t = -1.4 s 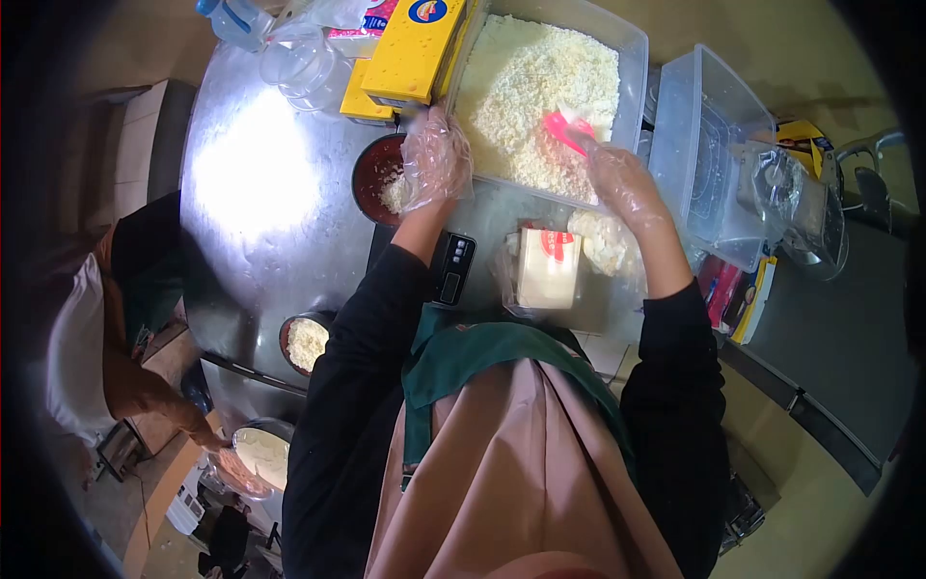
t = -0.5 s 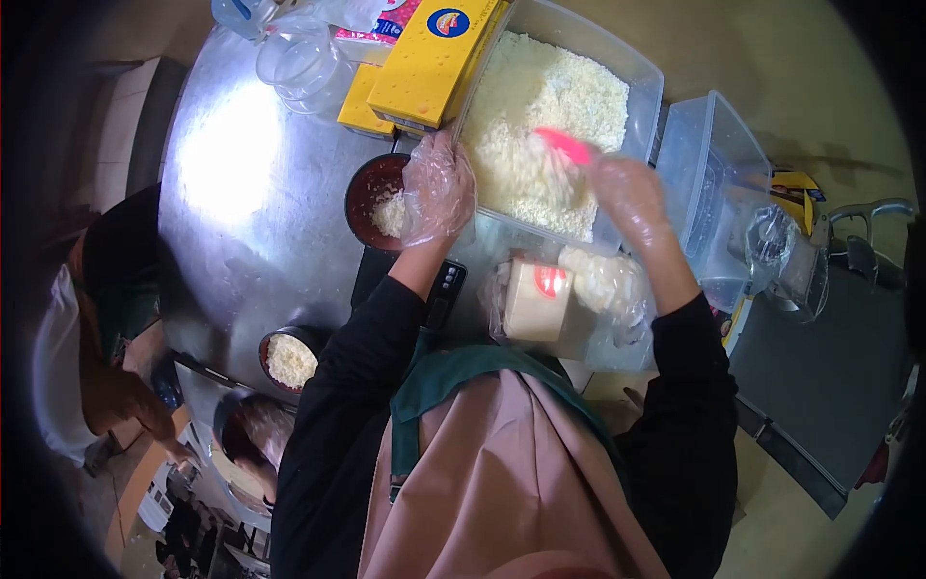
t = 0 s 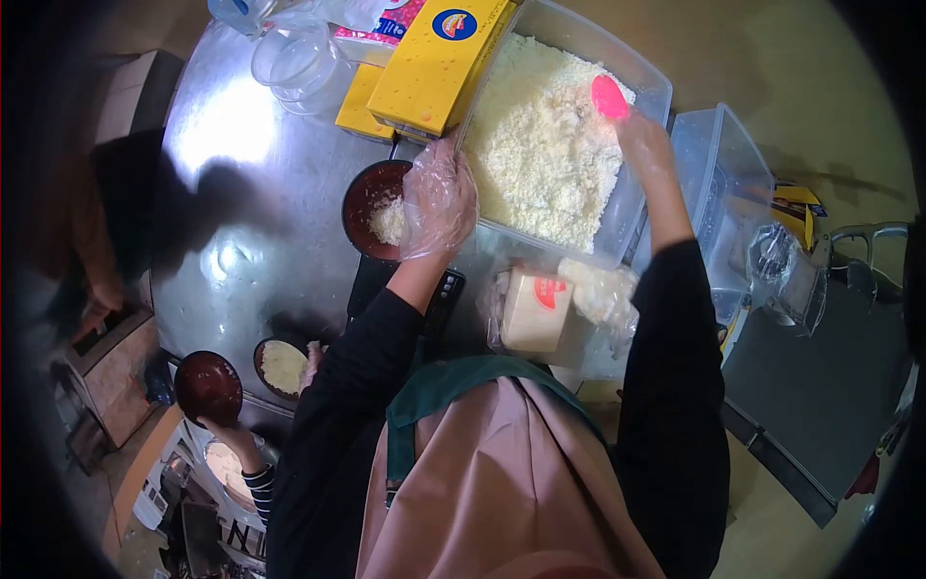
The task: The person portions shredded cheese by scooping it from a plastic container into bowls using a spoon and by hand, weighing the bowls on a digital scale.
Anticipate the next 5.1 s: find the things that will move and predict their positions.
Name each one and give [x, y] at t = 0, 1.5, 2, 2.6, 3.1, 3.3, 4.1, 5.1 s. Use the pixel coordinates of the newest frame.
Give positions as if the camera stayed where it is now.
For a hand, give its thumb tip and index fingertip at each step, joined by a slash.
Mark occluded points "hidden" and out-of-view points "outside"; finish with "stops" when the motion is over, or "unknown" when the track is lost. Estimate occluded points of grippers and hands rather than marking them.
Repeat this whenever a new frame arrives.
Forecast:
pink plastic spoon: [612, 103] [534, 168] [559, 146] [583, 125] [626, 137] [609, 138] [559, 111] [550, 141]
right hand: [610, 122]/[616, 119] [547, 187]/[550, 175] [557, 221]/[551, 225] [582, 143]/[593, 147] [629, 155]/[635, 163] [625, 160]/[633, 166] [574, 131]/[575, 122] [555, 191]/[554, 203]

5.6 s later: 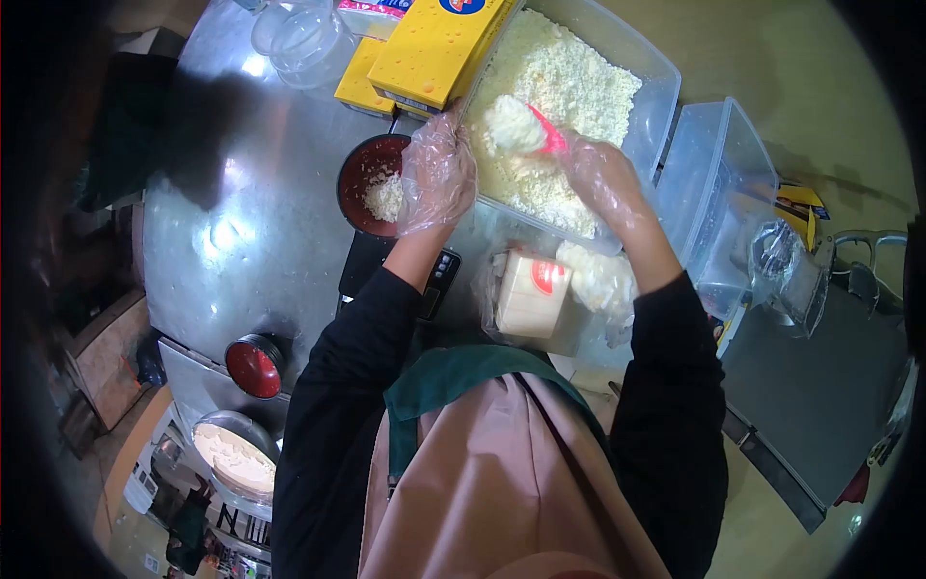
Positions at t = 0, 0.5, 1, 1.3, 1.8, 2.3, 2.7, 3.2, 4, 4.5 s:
pink plastic spoon: [548, 138] [560, 97] [570, 62] [606, 58] [615, 88] [550, 125] [550, 133] [582, 105] [619, 74] [610, 142]
right hand: [563, 152]/[570, 146] [558, 198]/[561, 207] [590, 87]/[590, 92] [622, 71]/[622, 69] [630, 97]/[628, 106] [569, 134]/[567, 136] [577, 142]/[571, 141] [556, 168]/[561, 179] [623, 90]/[628, 95] [633, 149]/[638, 156]

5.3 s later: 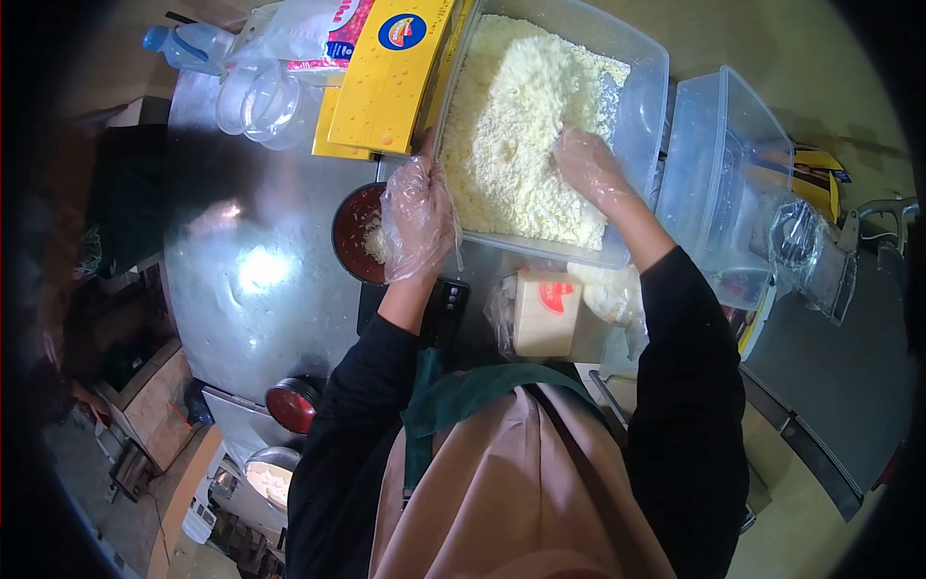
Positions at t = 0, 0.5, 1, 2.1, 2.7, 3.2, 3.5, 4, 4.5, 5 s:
pink plastic spoon: [578, 107] [566, 87] [537, 35] [591, 106] [572, 114] [572, 127] [576, 152] [547, 153] [510, 154] [494, 182]
right hand: [559, 148]/[565, 147] [568, 91]/[574, 89] [537, 37]/[532, 27] [605, 114]/[607, 111] [571, 131]/[580, 139] [585, 136]/[593, 137] [599, 167]/[603, 165] [539, 211]/[548, 218] [567, 159]/[538, 141] [538, 180]/[510, 169]

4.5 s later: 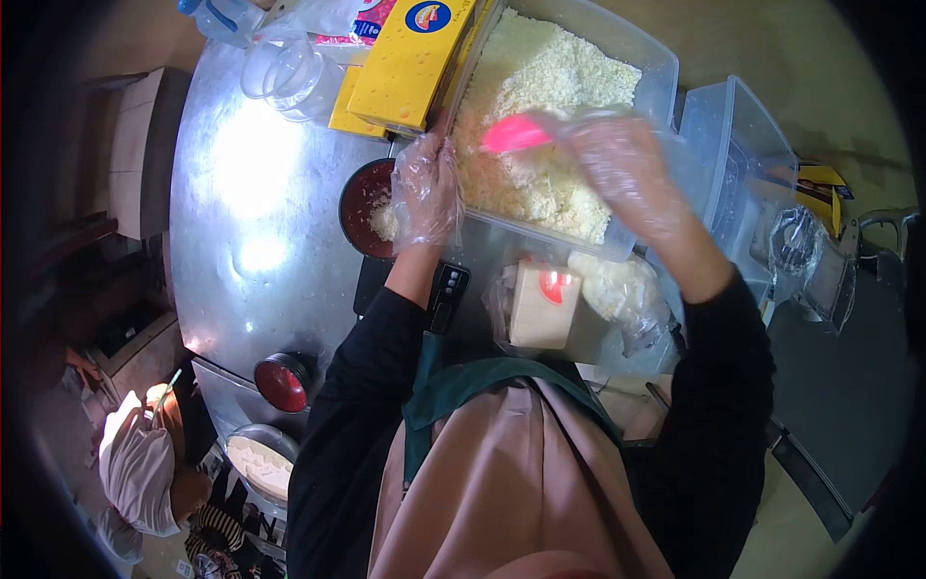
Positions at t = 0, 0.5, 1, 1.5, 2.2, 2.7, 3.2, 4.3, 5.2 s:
pink plastic spoon: [521, 135] [503, 159] [548, 155] [535, 150] [562, 192] [505, 151] [494, 129] [535, 108] [524, 96]
right hand: [574, 142]/[548, 124] [546, 160]/[519, 148] [586, 153]/[571, 146] [578, 153]/[571, 151] [586, 181]/[593, 190] [532, 152]/[534, 154] [512, 132]/[521, 135] [559, 106]/[572, 120] [550, 101]/[555, 103]

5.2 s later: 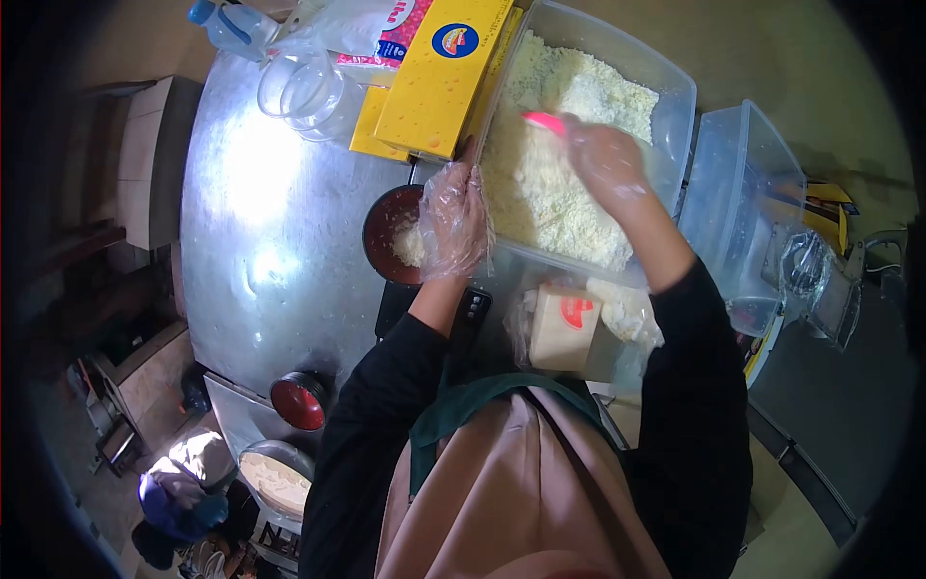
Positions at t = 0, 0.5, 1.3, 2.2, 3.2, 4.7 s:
pink plastic spoon: [550, 124] [574, 111] [636, 138] [595, 175] [624, 233] [630, 170]
right hand: [576, 131]/[579, 131] [594, 121]/[597, 128] [642, 155]/[647, 139] [632, 182]/[639, 183] [639, 213]/[644, 207] [651, 182]/[660, 183]

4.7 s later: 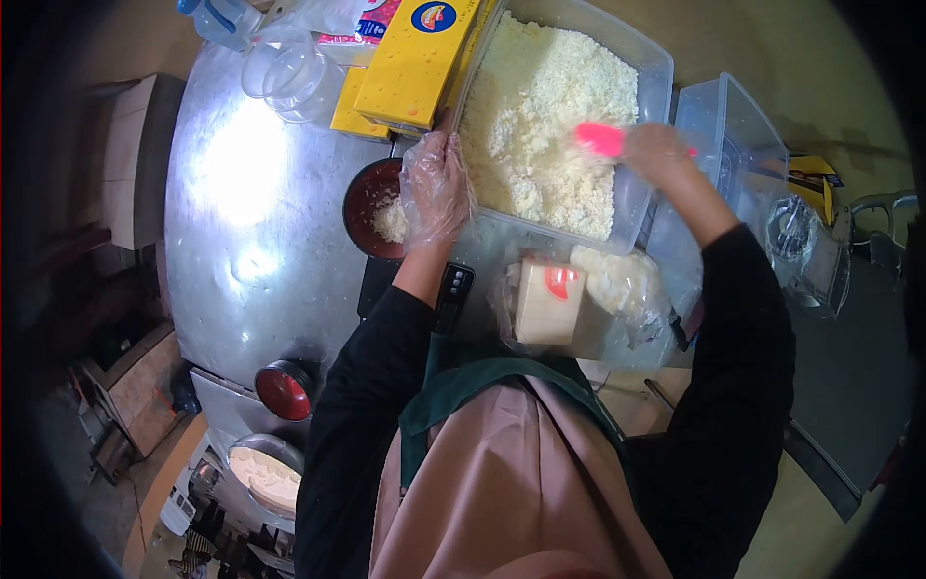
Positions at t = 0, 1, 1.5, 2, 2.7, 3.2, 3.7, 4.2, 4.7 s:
pink plastic spoon: [609, 140] [607, 151] [587, 157] [565, 165] [591, 168] [574, 164] [529, 189] [531, 130] [554, 116]
right hand: [630, 151]/[640, 153] [636, 162]/[638, 155] [583, 204]/[594, 219] [587, 174]/[597, 174] [610, 165]/[611, 156] [594, 190]/[604, 183] [557, 197]/[562, 187] [535, 151]/[547, 147] [565, 135]/[578, 132]

